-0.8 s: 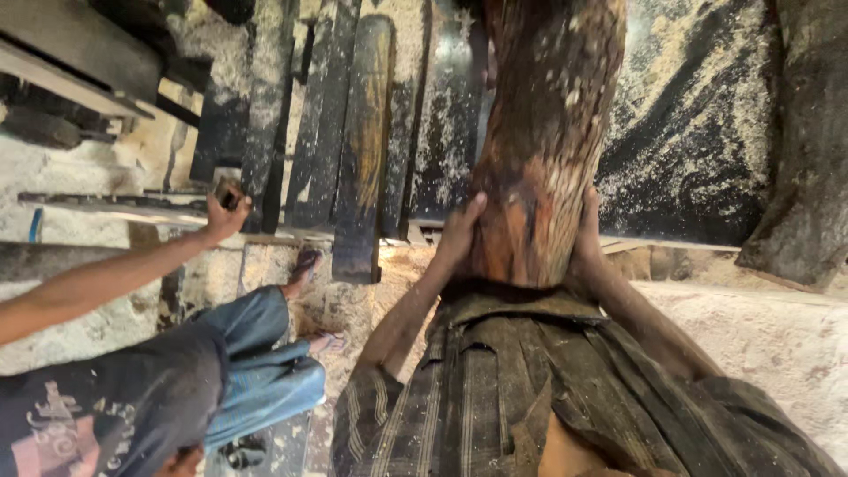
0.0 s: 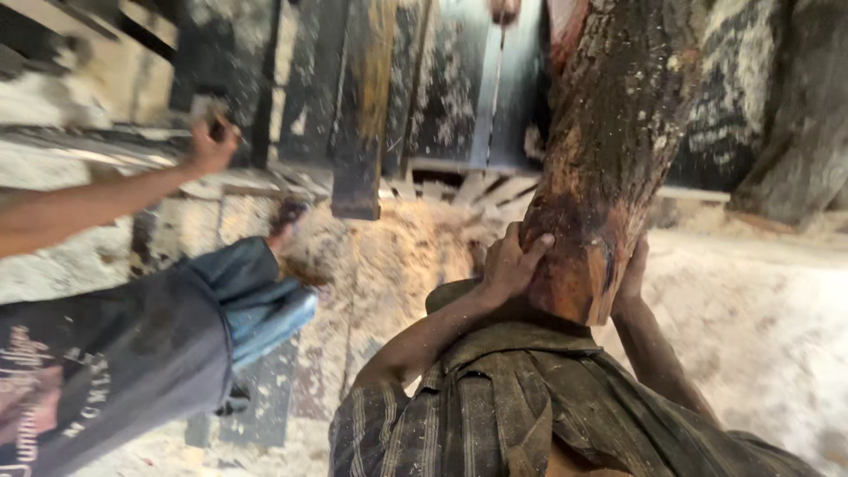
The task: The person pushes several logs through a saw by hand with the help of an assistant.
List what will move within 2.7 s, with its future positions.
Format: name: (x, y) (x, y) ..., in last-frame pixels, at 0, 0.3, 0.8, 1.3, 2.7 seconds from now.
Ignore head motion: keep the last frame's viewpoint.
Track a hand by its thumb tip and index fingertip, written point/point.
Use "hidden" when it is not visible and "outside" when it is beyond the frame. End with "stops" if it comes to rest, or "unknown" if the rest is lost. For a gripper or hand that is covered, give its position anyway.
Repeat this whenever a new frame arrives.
bark-covered log: (612, 152) (610, 245) (503, 257) (508, 242) (513, 165)
left hand: (548, 236)/(524, 227) (515, 288)/(532, 284) (124, 403)/(152, 393) outside/(141, 441) (211, 153)/(197, 152)
right hand: (643, 233)/(608, 211) (643, 325)/(613, 305) (515, 387)/(577, 319) (515, 380)/(564, 315) (505, 317)/(556, 255)

